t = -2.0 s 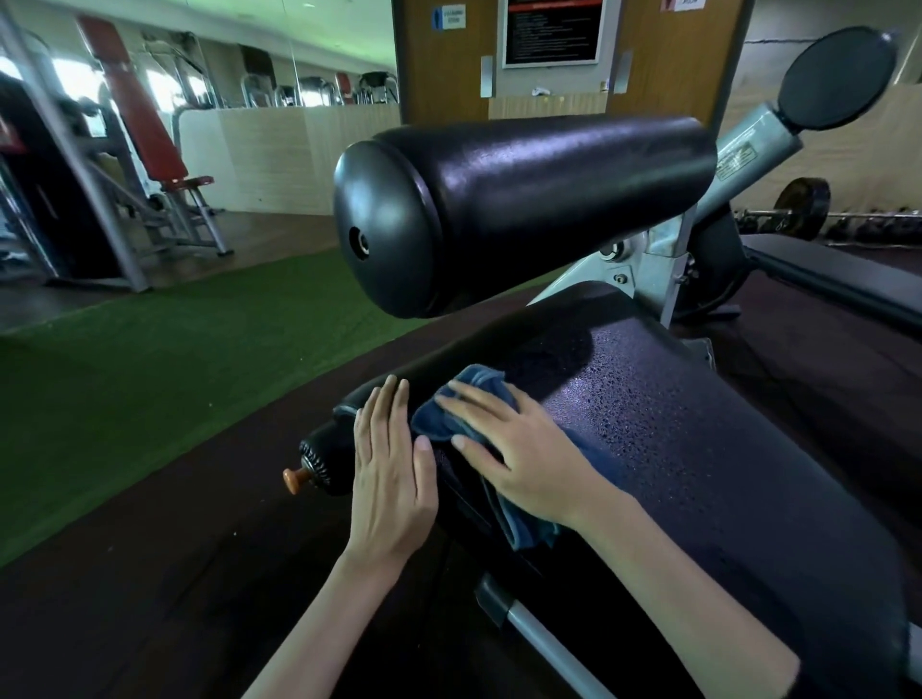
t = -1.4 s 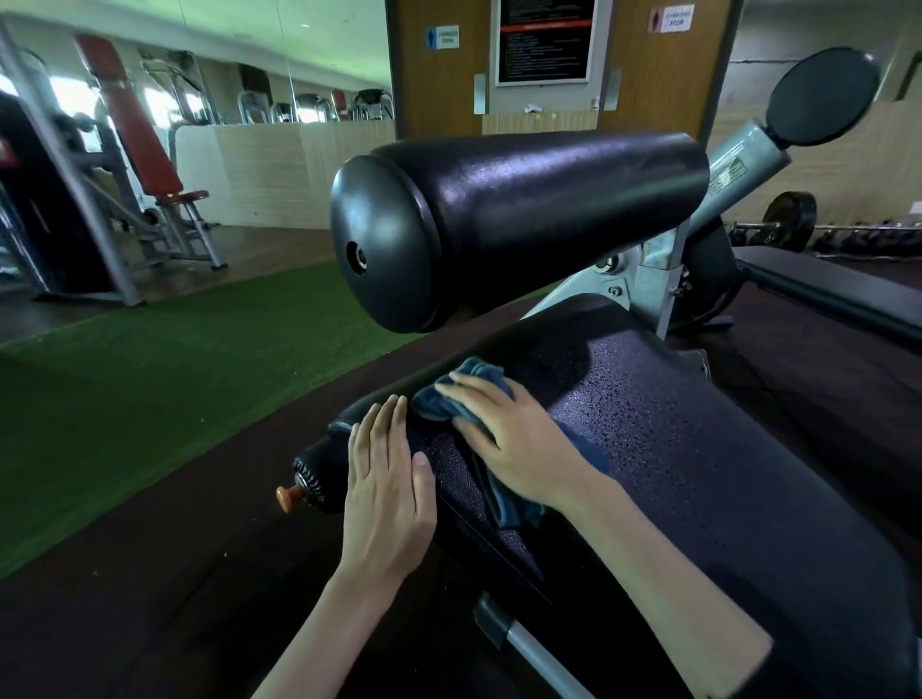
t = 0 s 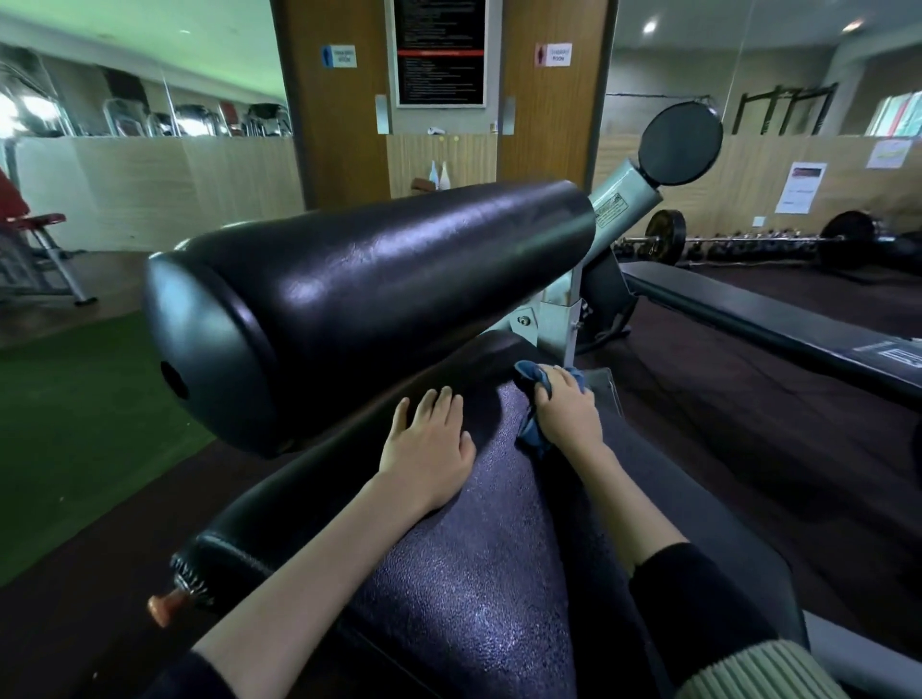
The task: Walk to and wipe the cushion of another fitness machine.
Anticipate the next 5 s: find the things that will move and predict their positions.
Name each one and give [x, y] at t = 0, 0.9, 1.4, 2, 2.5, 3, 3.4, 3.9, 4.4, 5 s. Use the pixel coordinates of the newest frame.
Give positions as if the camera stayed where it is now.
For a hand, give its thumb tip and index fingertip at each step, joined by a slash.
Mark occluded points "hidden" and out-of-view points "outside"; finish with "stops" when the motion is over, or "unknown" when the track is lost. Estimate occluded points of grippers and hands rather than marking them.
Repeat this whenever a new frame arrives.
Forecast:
blue towel: [542, 404] [500, 401] [506, 373] [544, 423] [693, 542] [655, 513] [719, 580] [649, 568] [595, 554] outside
left hand: [467, 426]/[455, 384] [466, 425]/[451, 381] [469, 426]/[461, 384] [517, 413]/[510, 377] [572, 443]/[571, 405] [570, 437]/[571, 404] [570, 441]/[571, 408] [523, 457]/[518, 440] [524, 476]/[519, 454] [528, 532]/[529, 500]
right hand: [542, 383]/[542, 364] [486, 387]/[475, 359] [496, 365]/[487, 345] [545, 403]/[543, 380] [696, 511]/[708, 490] [647, 470]/[667, 453] [712, 542]/[731, 520] [626, 517]/[651, 497] [581, 518]/[591, 483] [689, 651]/[722, 620]

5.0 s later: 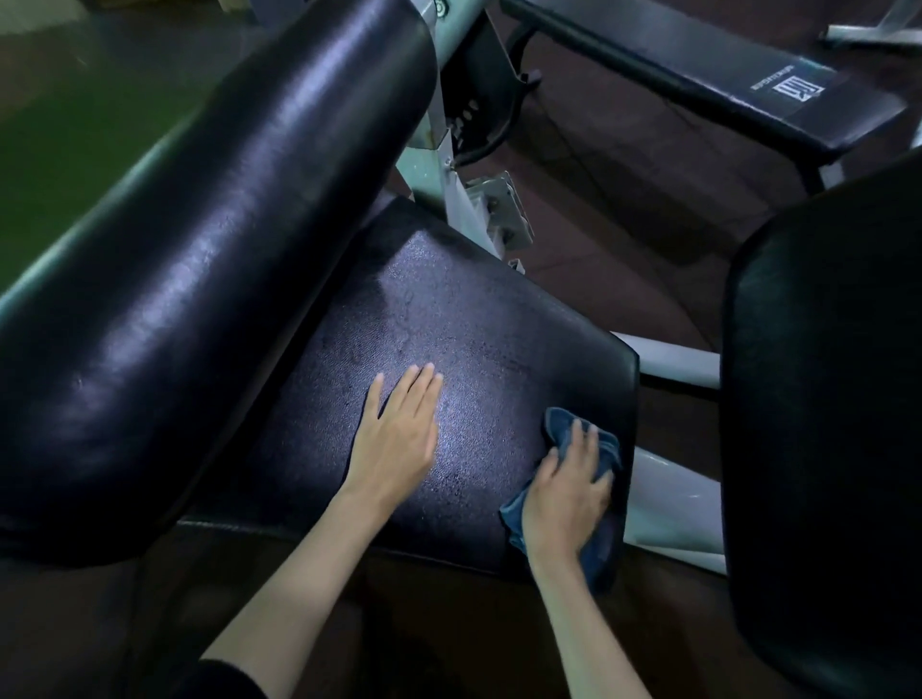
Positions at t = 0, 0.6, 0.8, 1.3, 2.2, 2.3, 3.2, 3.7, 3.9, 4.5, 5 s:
blue towel: [565, 484] [466, 512] [484, 524] [429, 516] [543, 543] [515, 543] [542, 532] [577, 516] [573, 523] [523, 557] [421, 650]
left hand: [426, 417]/[426, 381] [367, 455]/[367, 412] [366, 455]/[365, 412] [339, 466]/[342, 420] [392, 494]/[396, 446] [393, 493]/[397, 445] [462, 485]/[458, 441] [465, 477]/[459, 438] [464, 477]/[460, 437] [451, 501]/[446, 460] [325, 561]/[318, 503]
right hand: [552, 452]/[577, 424] [440, 497]/[454, 445] [460, 505]/[472, 454] [376, 501]/[393, 452] [530, 508]/[545, 474] [490, 504]/[505, 470] [528, 496]/[542, 463] [549, 488]/[579, 454] [554, 493]/[575, 459] [522, 515]/[532, 470] [387, 574]/[402, 527]

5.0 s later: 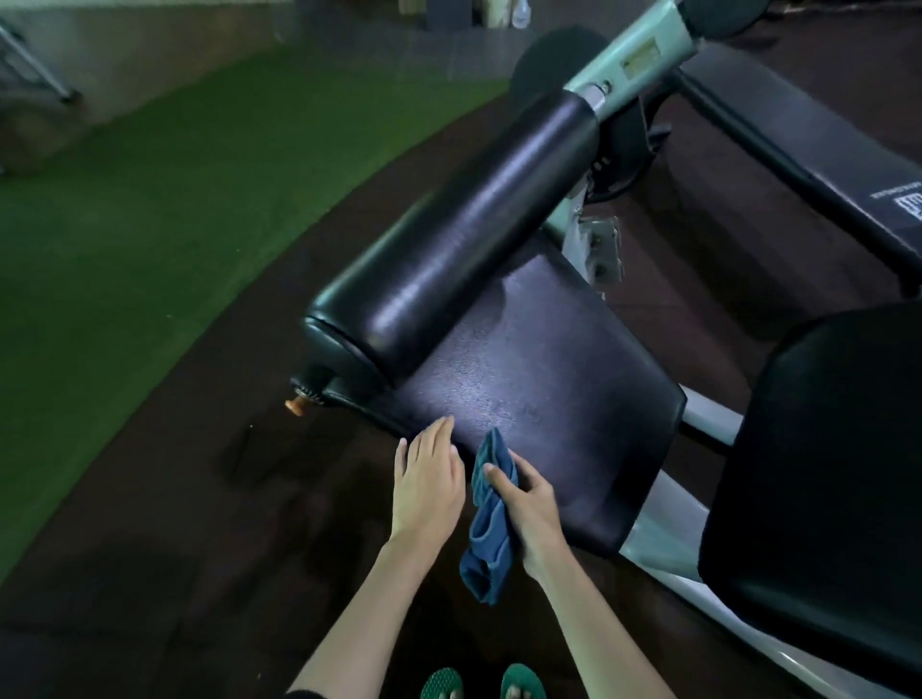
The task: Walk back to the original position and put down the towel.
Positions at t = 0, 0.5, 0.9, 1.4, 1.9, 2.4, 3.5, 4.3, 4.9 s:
blue towel: [490, 519] [359, 547] [180, 561] outside outside outside outside outside outside
left hand: [447, 447]/[447, 414] [274, 479]/[280, 456] [41, 508]/[59, 474] outside outside outside outside outside outside
right hand: [482, 467]/[493, 447] [334, 483]/[341, 448] [111, 500]/[148, 449] outside outside outside outside outside outside

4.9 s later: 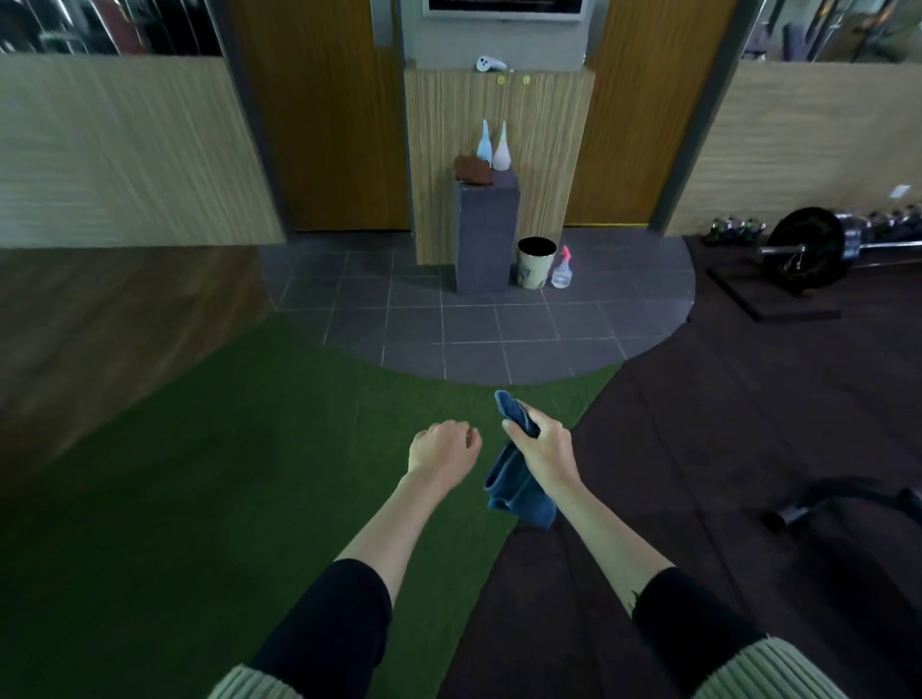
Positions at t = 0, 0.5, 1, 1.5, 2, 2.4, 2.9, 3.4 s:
blue towel: [517, 467] [520, 321] [529, 246] [531, 196] [516, 165] [513, 155] [505, 166] [501, 177]
left hand: [472, 427]/[463, 451] [490, 290]/[484, 307] [507, 223]/[501, 237] [509, 179]/[506, 192] [499, 150]/[496, 161] [495, 145]/[493, 155] [490, 155]/[488, 158] [487, 173]/[485, 171]
right hand: [507, 420]/[516, 402] [513, 288]/[519, 282] [524, 220]/[528, 219] [525, 176]/[527, 175] [513, 148]/[515, 150] [510, 141]/[511, 142] [502, 156]/[502, 156] [497, 172]/[499, 169]

